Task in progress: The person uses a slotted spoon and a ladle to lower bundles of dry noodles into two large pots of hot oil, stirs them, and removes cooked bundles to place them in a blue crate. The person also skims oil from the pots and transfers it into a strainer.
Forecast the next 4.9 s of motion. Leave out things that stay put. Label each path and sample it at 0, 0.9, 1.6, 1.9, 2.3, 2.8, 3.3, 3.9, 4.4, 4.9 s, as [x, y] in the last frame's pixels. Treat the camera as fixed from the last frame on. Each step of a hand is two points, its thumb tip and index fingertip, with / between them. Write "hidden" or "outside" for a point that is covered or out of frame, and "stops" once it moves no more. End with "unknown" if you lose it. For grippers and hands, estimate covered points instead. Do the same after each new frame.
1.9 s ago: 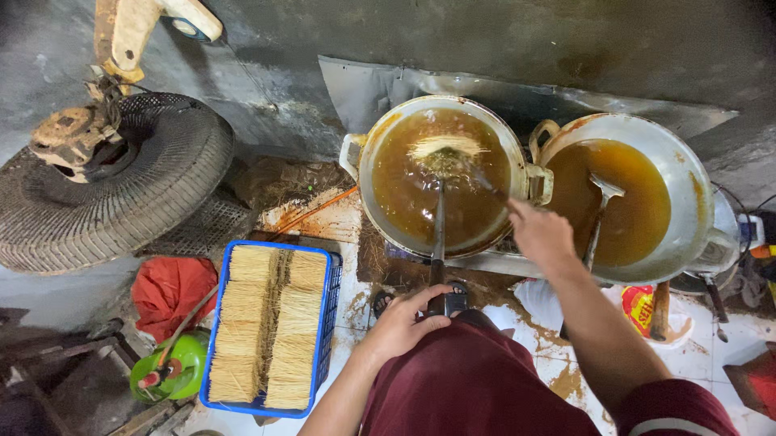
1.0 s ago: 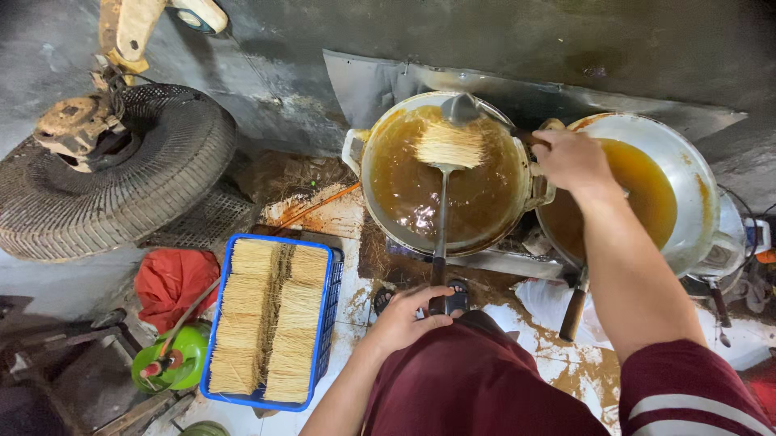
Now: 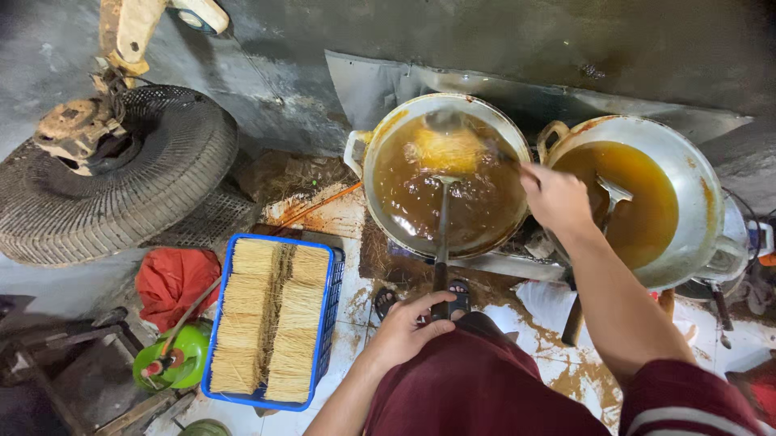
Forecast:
long metal slotted spatula with dark handle: [443, 237] [444, 237] [440, 235] [439, 237] [436, 237] [429, 241] stops
metal ladle with wooden handle: [497, 151] [496, 179] [500, 135] [495, 143] [494, 143] [486, 149] [491, 144] [489, 167] [489, 148] [491, 141]
left hand: [452, 327]/[452, 297] [453, 331]/[451, 300] [448, 329]/[447, 300] [446, 330]/[444, 302] [444, 329]/[442, 300] [438, 332]/[437, 303] [434, 330]/[432, 302] [440, 327]/[438, 301] [436, 331]/[435, 306] [431, 327]/[431, 303]
right hand: [522, 179]/[520, 166] [526, 204]/[523, 196] [522, 147]/[519, 143] [520, 152]/[517, 147] [527, 159]/[525, 150] [517, 168]/[514, 160] [518, 157]/[516, 152] [509, 173]/[508, 166] [507, 158]/[507, 151] [519, 159]/[515, 154]

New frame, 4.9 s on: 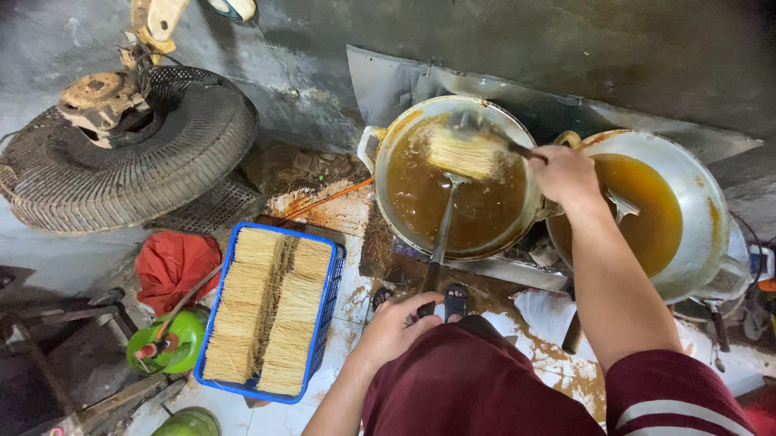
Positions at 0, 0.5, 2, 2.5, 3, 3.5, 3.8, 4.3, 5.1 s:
metal ladle with wooden handle: [508, 143] [506, 173] [507, 173] [515, 152] [518, 159] [521, 145] [521, 126] [524, 133] [555, 168]
right hand: [535, 163]/[531, 158] [530, 180]/[528, 176] [533, 190]/[533, 182] [541, 175]/[540, 167] [547, 177]/[543, 170] [543, 155]/[541, 151] [543, 147]/[544, 139] [547, 157]/[550, 148] [605, 194]/[604, 180]

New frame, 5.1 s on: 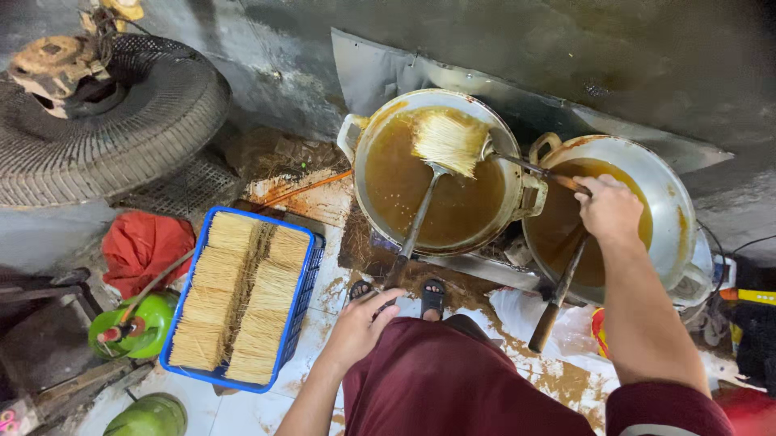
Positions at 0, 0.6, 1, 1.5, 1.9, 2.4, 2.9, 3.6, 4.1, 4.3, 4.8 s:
long metal slotted spatula with dark handle: [416, 225] [407, 226] [405, 231] [399, 232] [398, 231] [404, 230] [410, 227] [404, 225] stops
metal ladle with wooden handle: [533, 168] [532, 172] [485, 160] [480, 169] [476, 152] [485, 152] [497, 128] [498, 138] [526, 164] [533, 166] [529, 191]
bundle of pale noodle sticks: [450, 142] [439, 142] [429, 148] [420, 151] [421, 151] [432, 153] [443, 141] [438, 143] [432, 141] stops
left hand: [397, 311]/[401, 293] [392, 303]/[395, 285] [395, 306]/[397, 289] [391, 303]/[394, 284] [388, 301]/[390, 283] [389, 308]/[391, 291] [390, 315]/[394, 297] [386, 308]/[389, 286] [383, 305]/[387, 285] [383, 306]/[387, 286] [382, 300]/[386, 279]
right hand: [579, 196]/[579, 182] [579, 193]/[583, 180] [507, 180]/[507, 172] [502, 183]/[501, 179] [504, 180]/[503, 173] [514, 164]/[513, 160] [522, 147]/[520, 142] [517, 141]/[518, 140] [569, 187]/[568, 171] [582, 189]/[581, 173] [575, 215]/[576, 198]

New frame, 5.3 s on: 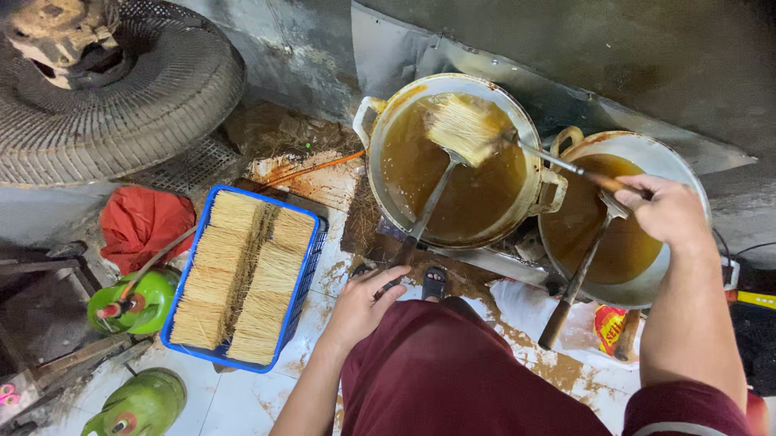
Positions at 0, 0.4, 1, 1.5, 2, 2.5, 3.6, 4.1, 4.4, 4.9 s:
long metal slotted spatula with dark handle: [424, 218] [421, 220] [418, 221] [420, 216] [424, 215] [431, 215] [442, 214] stops
metal ladle with wooden handle: [567, 166] [512, 150] [510, 140] [509, 145] [511, 145] [469, 111] [535, 124] [533, 146] [525, 158] [520, 164]
bundle of pale noodle sticks: [463, 130] [458, 131] [455, 135] [457, 133] [462, 134] [470, 131] [492, 133] [487, 134] stops
right hand: [615, 195]/[619, 181] [539, 180]/[536, 170] [536, 175]/[533, 167] [539, 174]/[537, 167] [536, 159]/[536, 156] [503, 125]/[502, 113] [558, 156]/[561, 150] [552, 175]/[550, 169] [550, 179]/[546, 173] [547, 180]/[543, 177]

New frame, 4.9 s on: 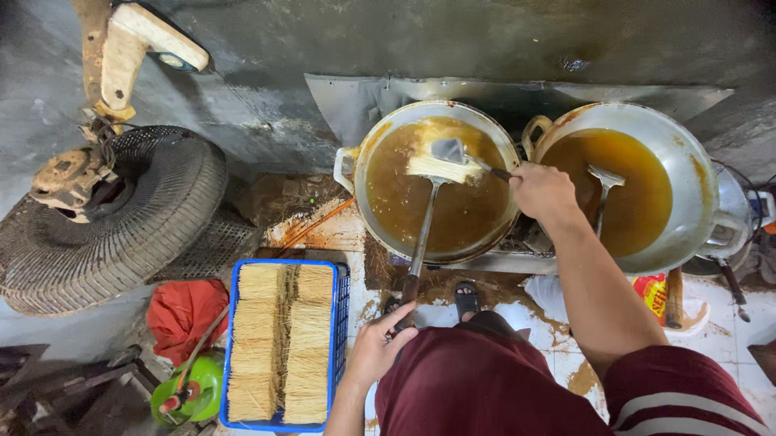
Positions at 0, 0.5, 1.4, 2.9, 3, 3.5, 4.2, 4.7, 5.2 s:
long metal slotted spatula with dark handle: [422, 240] [423, 236] [423, 232] [423, 241] [427, 239] [420, 251] [410, 265] stops
metal ladle with wooden handle: [489, 168] [503, 144] [532, 168] [522, 170] [529, 171] [506, 219] [491, 256] [515, 401] [515, 401]
bundle of pale noodle sticks: [443, 159] [444, 153] [441, 147] [437, 150] [442, 149] [439, 161] [429, 195] stops
left hand: [415, 333]/[413, 304] [414, 329]/[412, 302] [412, 324]/[410, 298] [407, 340]/[399, 302] [408, 340]/[401, 303] [410, 343]/[395, 313] outside outside outside
right hand: [518, 177]/[515, 174] [542, 168]/[548, 161] [580, 185]/[578, 171] [568, 194]/[571, 180] [569, 196]/[571, 182] [543, 242]/[544, 227] [508, 271]/[507, 239] outside outside

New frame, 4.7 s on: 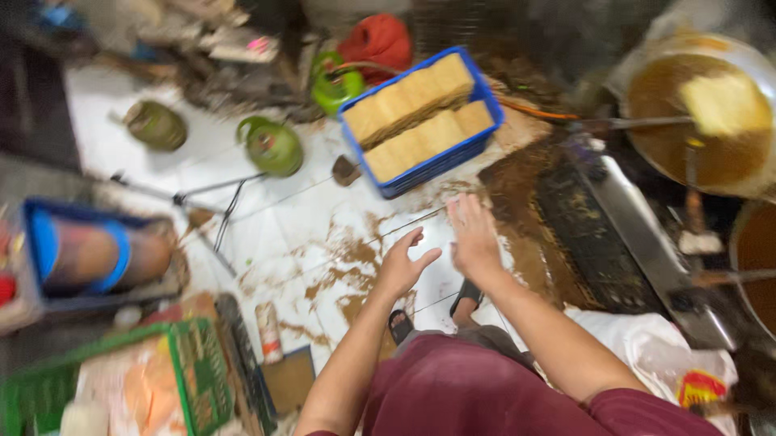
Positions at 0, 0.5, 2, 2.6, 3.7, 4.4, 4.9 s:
long metal slotted spatula with dark handle: [637, 122] [637, 122] [637, 122] [637, 122] [619, 185] [630, 176] [645, 164]
metal ladle with wooden handle: [692, 188] [692, 188] [692, 188] [692, 188] [690, 224] [759, 194] [745, 183]
bundle of pale noodle sticks: [725, 104] [725, 104] [725, 104] [725, 104] [726, 157] [734, 154] [752, 146]
left hand: [437, 253]/[419, 230] [244, 349]/[244, 335] [384, 329]/[333, 266] [565, 290]/[564, 230] [565, 203]/[564, 190] [566, 189]/[579, 172] [582, 178]/[600, 161]
right hand: [455, 242]/[454, 200] [238, 379]/[194, 368] [340, 280]/[329, 282] [533, 251]/[530, 248] [655, 267]/[670, 267] [718, 262]/[725, 264] [710, 235]/[717, 236]

